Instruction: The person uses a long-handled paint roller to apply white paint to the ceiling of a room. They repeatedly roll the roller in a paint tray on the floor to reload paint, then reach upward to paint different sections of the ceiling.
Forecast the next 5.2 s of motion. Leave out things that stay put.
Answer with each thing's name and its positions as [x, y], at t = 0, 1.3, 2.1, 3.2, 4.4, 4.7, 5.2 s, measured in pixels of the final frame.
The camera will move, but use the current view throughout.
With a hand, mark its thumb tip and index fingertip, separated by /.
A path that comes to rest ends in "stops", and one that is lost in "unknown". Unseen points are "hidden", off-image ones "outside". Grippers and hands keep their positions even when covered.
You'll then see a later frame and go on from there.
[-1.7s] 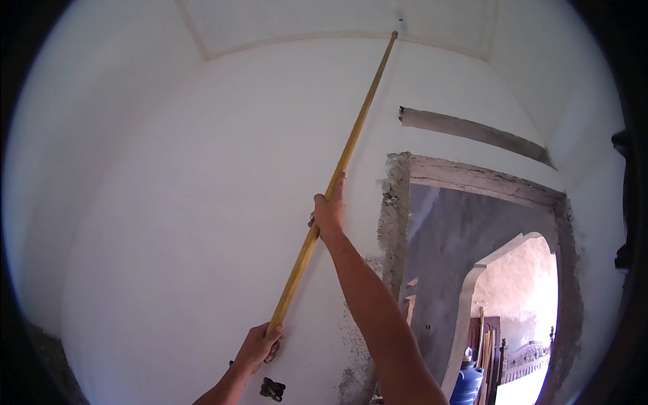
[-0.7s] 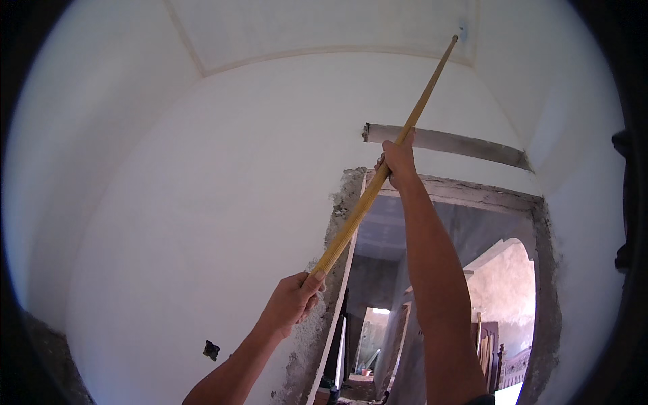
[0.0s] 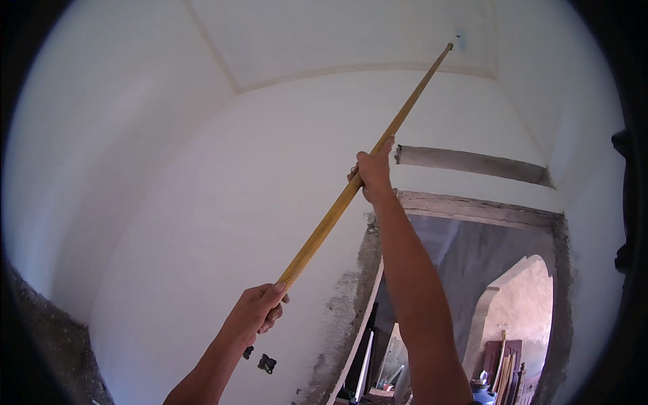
long-handled paint roller: [373, 157] [357, 138] [409, 110] [277, 118] outside outside outside
left hand: [281, 281]/[284, 304] [265, 255]/[272, 279] [289, 256]/[297, 286] [147, 314]/[139, 309] [85, 77]/[117, 48] [112, 34]/[142, 19] [48, 116]/[65, 100]
right hand: [359, 157]/[393, 139] [354, 138]/[387, 122] [385, 121]/[420, 108] [252, 135]/[253, 142] outside outside outside

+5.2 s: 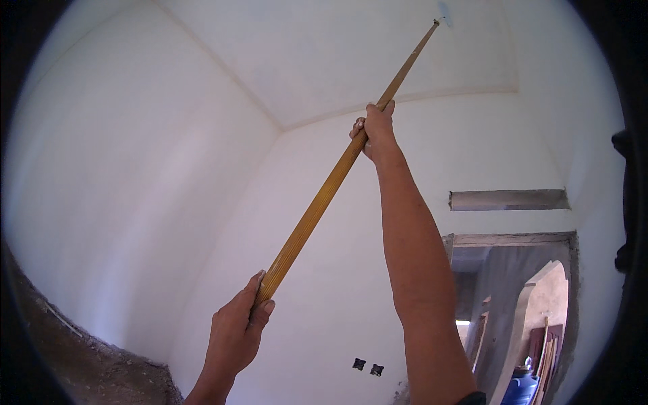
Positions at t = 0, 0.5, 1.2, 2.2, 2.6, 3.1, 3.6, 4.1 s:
long-handled paint roller: [362, 135] [337, 146] [419, 185] [462, 201] [428, 205] [362, 215] [378, 229] [450, 230]
left hand: [271, 304]/[258, 276] [244, 322]/[231, 292] [336, 323]/[328, 325] [423, 285]/[412, 291] [381, 292]/[375, 298] [312, 313]/[311, 317] [316, 331]/[313, 332] [399, 321]/[394, 320]
right hand: [367, 108]/[389, 104] [341, 120]/[360, 116] [413, 185]/[427, 181] [466, 171]/[468, 165] [427, 182]/[434, 174] [353, 214]/[366, 206] [367, 239]/[380, 233] [445, 231]/[453, 225]

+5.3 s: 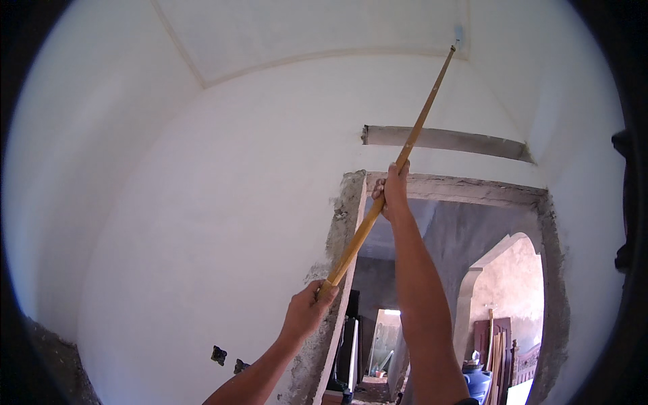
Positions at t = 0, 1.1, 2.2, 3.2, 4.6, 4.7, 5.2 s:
long-handled paint roller: [402, 160] [272, 185] [401, 181] [424, 178] [340, 182] [329, 182] [299, 181]
left hand: [335, 287]/[330, 294] [217, 328]/[209, 325] [311, 319]/[308, 336] [357, 298]/[345, 317] [275, 301]/[270, 320] [265, 300]/[259, 321] [240, 301]/[238, 320]
right hand: [392, 165]/[403, 161] [257, 204]/[272, 199] [379, 186]/[399, 178] [405, 175]/[415, 170] [319, 189]/[337, 180] [309, 190]/[328, 181] [280, 195]/[301, 185]

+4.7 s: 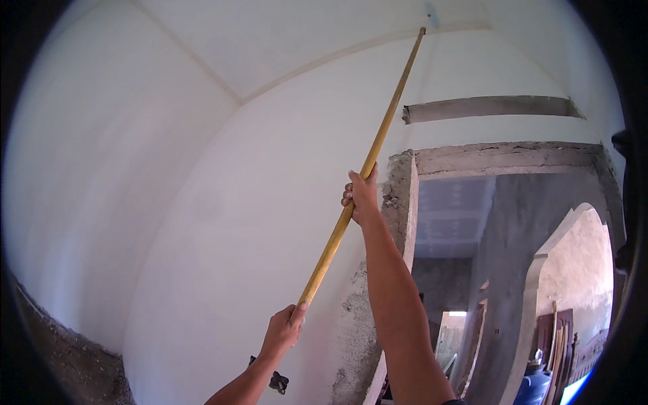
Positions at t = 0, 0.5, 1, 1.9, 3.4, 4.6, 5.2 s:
long-handled paint roller: [371, 160] [337, 164] [312, 171] [173, 235] [86, 100] [62, 239] [127, 275]
left hand: [305, 302]/[300, 326] [279, 304]/[277, 326] [263, 310]/[262, 331] [134, 401]/[128, 399] unknown
right hand: [351, 175]/[372, 164] [320, 185]/[343, 173] [296, 193]/[318, 180] [105, 335]/[115, 314] unknown

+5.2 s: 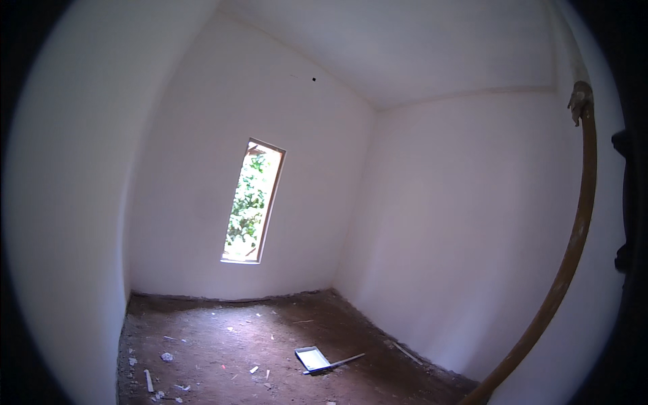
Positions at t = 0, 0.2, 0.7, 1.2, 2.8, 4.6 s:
long-handled paint roller: [532, 334] [540, 328] [560, 316] [541, 305] [479, 330] [392, 299]
right hand: outside outside outside outside [439, 367]/[422, 372] [391, 300]/[388, 301]

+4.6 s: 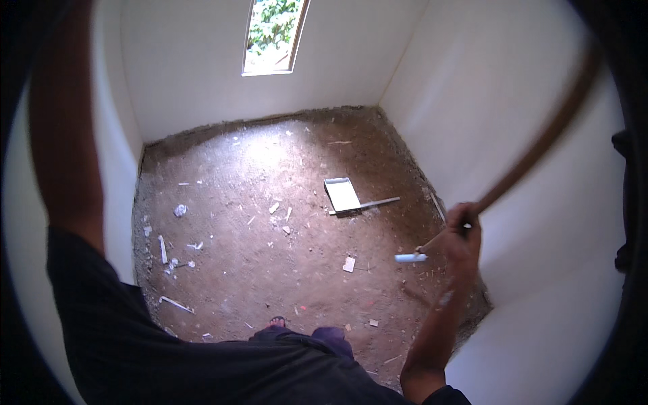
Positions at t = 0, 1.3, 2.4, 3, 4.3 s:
long-handled paint roller: [474, 211] [412, 232] [411, 188] [412, 182] [412, 204]
right hand: [472, 211]/[467, 210] [425, 238]/[425, 235] [419, 197]/[421, 200] [420, 193]/[423, 195] [426, 216]/[428, 219]

